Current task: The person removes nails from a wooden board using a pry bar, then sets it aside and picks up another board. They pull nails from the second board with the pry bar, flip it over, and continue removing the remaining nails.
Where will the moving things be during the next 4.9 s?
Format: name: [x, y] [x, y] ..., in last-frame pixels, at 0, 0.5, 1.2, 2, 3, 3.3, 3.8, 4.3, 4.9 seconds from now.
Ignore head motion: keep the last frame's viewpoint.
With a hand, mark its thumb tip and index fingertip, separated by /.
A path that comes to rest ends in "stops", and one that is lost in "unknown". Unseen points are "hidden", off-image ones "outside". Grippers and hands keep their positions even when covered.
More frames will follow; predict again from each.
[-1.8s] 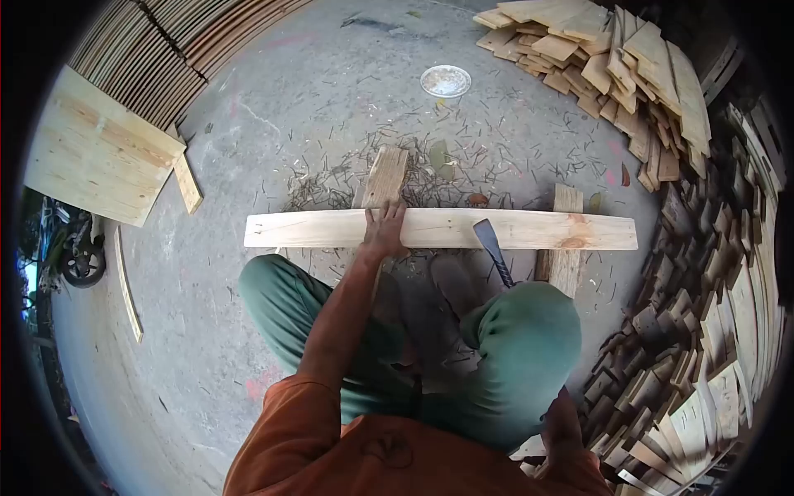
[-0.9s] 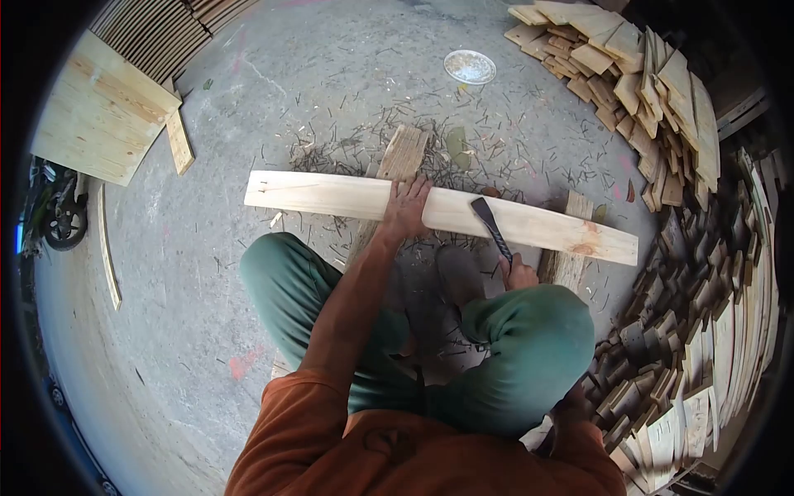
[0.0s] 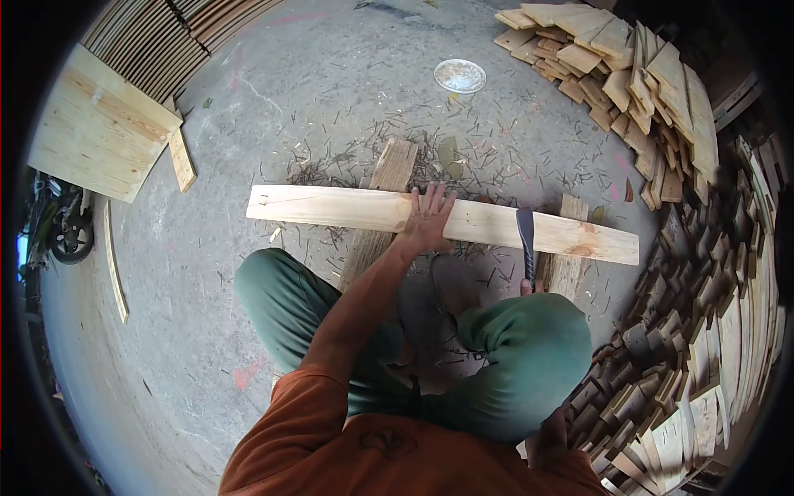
pale wooden board with reddish knots: [447, 218] [473, 176] [481, 157] [489, 260] [492, 257] [489, 256] [490, 258] [484, 249] [482, 272]
dark steel pry bar: [528, 267] [554, 288] [586, 316] [610, 319] [649, 334] [597, 316] [628, 314] [635, 343] [644, 314]
left hand: [450, 250]/[453, 191] [521, 213]/[545, 154] [397, 68]/[376, 91] [500, 286]/[523, 243] [503, 281]/[523, 241] [505, 277]/[526, 241] [500, 283]/[521, 245] [489, 265]/[488, 232] [501, 292]/[503, 251]
right hand: [515, 276]/[524, 290] [528, 306]/[521, 318] [583, 324]/[584, 334] [607, 328]/[601, 337] [643, 333]/[627, 340] [599, 316]/[594, 329] [622, 314]/[608, 327] [631, 340]/[615, 347] [671, 304]/[654, 315]

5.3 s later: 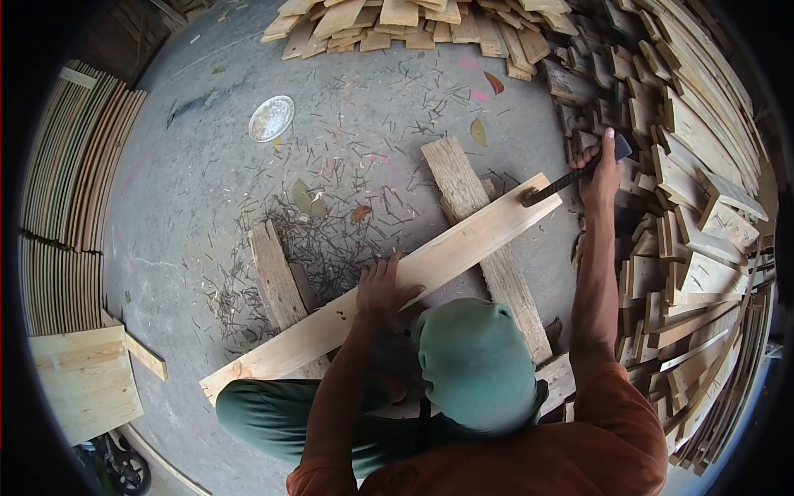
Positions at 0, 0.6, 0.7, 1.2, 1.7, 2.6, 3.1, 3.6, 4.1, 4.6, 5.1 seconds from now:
pale wooden board with reddish knots: [392, 285] [381, 294] [379, 295] [387, 289] [393, 286] [364, 307] [355, 314] [366, 287] stops
dark steel pry bar: [573, 176] [462, 207] [496, 203] [577, 198] [582, 197] [454, 245] [444, 243] [412, 264] [392, 269] [445, 231] [405, 243]
left hand: [422, 288]/[397, 251] [421, 289]/[391, 250] [420, 287]/[390, 250] [421, 289]/[396, 255] [422, 288]/[397, 253] [410, 299]/[384, 262] [354, 349]/[318, 305] [388, 306]/[357, 262] stops
right hand: [607, 135]/[594, 157] [439, 165]/[465, 183] [469, 154]/[495, 174] [606, 145]/[610, 176] [610, 144]/[611, 168] [450, 203]/[461, 205] [440, 178]/[452, 203] [395, 217]/[411, 235] [381, 216]/[393, 234] [485, 175]/[487, 198] [409, 194]/[424, 212]

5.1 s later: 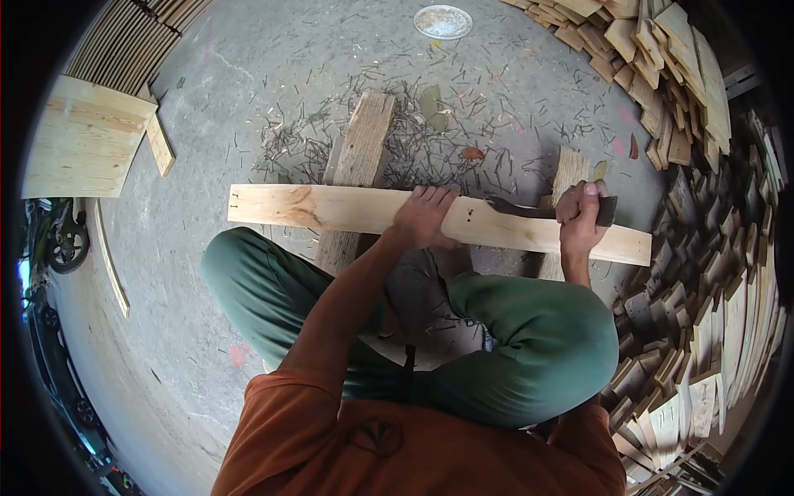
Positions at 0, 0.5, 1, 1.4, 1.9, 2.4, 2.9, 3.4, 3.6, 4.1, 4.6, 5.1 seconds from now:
pale wooden board with reddish knots: [448, 219] [448, 220] [447, 217] [442, 208] [440, 207] [423, 217] [426, 209] [428, 210] [438, 213] stops
dark steel pry bar: [552, 212] [522, 201] [558, 217] [588, 209] [323, 155] [206, 181] [332, 176] [223, 148] [204, 182] [231, 194] [256, 194] [306, 71]
right hand: [589, 180]/[584, 202] [521, 154]/[529, 175] [621, 190]/[612, 207] [612, 155]/[610, 177] [281, 77]/[317, 99] [181, 166]/[193, 164] [366, 121]/[359, 129] [203, 143]/[215, 143] [188, 175]/[196, 169] [226, 144]/[239, 158] [272, 138]/[278, 153] [302, 68]/[316, 69]

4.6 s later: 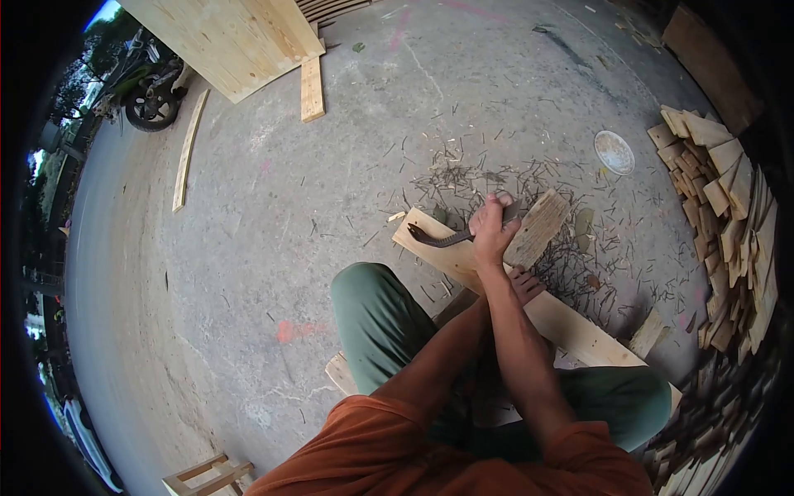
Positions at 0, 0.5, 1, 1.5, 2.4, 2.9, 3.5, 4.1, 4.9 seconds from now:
pale wooden board with reddish knots: [536, 306] [536, 309] [555, 318] [574, 268] [683, 276] [771, 275] stops
dark steel pry bar: [466, 234] [568, 170] [651, 404] hidden hidden hidden hidden hidden hidden
left hand: [529, 291]/[540, 279] [529, 333]/[545, 287] [548, 353]/[585, 323] [581, 322]/[632, 306] [753, 326]/[762, 362] unknown
right hand: [512, 201]/[511, 217] [570, 167]/[573, 173] [647, 392]/[640, 400] [641, 451]/[636, 457] outside [728, 420]/[725, 404] outside outside unknown

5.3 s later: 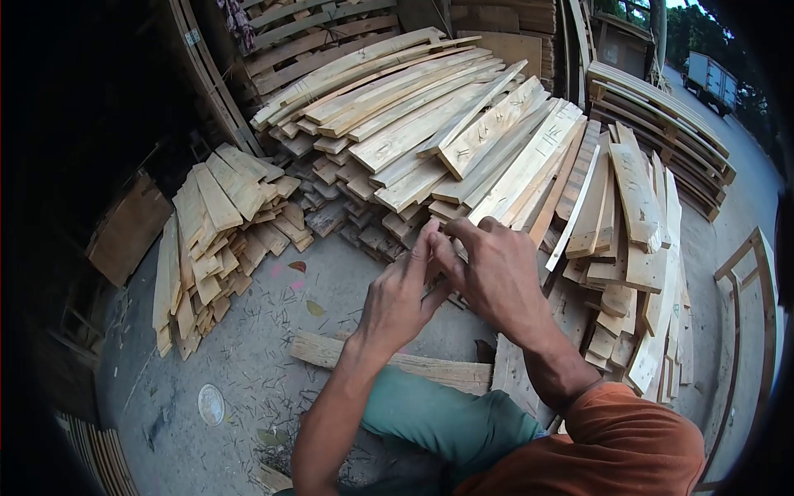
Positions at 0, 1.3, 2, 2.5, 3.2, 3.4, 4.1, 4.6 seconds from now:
dark steel pry bar: hidden hidden hidden [425, 409] [420, 410] [426, 410] [355, 407] [344, 414]
wide pale board with protruding nails: [527, 167] [306, 394] [315, 417] [318, 401] [309, 420] [308, 418] [296, 446] [291, 464]
left hand: [453, 286]/[432, 226] outside outside [338, 485]/[296, 469] [336, 482]/[296, 469] [337, 482]/[297, 470] [334, 483]/[294, 472] [333, 484]/[292, 473]
right hand: [439, 244]/[457, 236] [328, 391]/[321, 399] [412, 415]/[416, 403] [433, 425]/[438, 410] [433, 434]/[435, 417] [440, 432]/[447, 417] [373, 422]/[373, 414] [356, 414]/[365, 408]

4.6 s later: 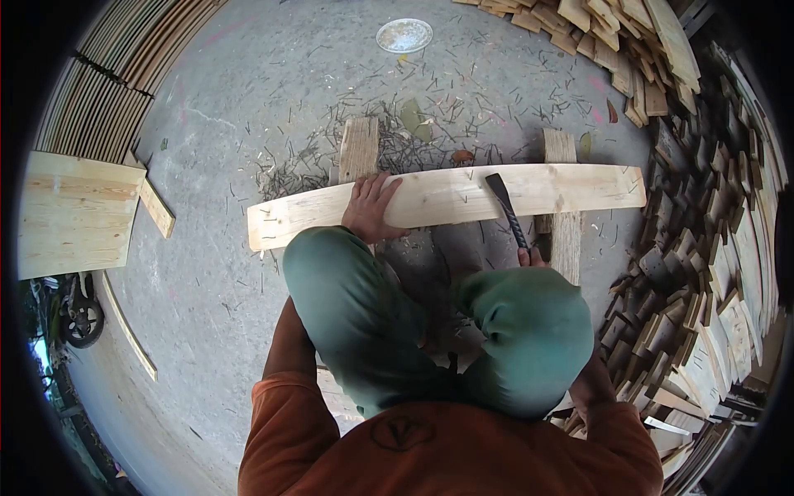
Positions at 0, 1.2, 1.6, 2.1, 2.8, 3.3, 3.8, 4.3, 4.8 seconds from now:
dark steel pry bar: [517, 232] [510, 225] [526, 205] [508, 225] [599, 253] [611, 249] [634, 271] [620, 283] [660, 281]
wide pale board with protruding nails: [449, 196] [440, 196] [447, 196] [459, 197] [455, 202] [482, 202] [475, 221] stops
left hand: [403, 230]/[399, 176] [402, 232]/[398, 181] [402, 231]/[399, 179] [403, 235]/[402, 184] [358, 223]/[363, 186] [449, 202]/[473, 144] [503, 256]/[527, 202] stops
right hand: [526, 252]/[532, 258] [536, 238]/[537, 244] [527, 227]/[533, 224] [547, 274]/[550, 271] [597, 279]/[589, 287] [616, 259]/[614, 273] [637, 282]/[629, 293] [614, 304]/[614, 314] [645, 285]/[637, 297]

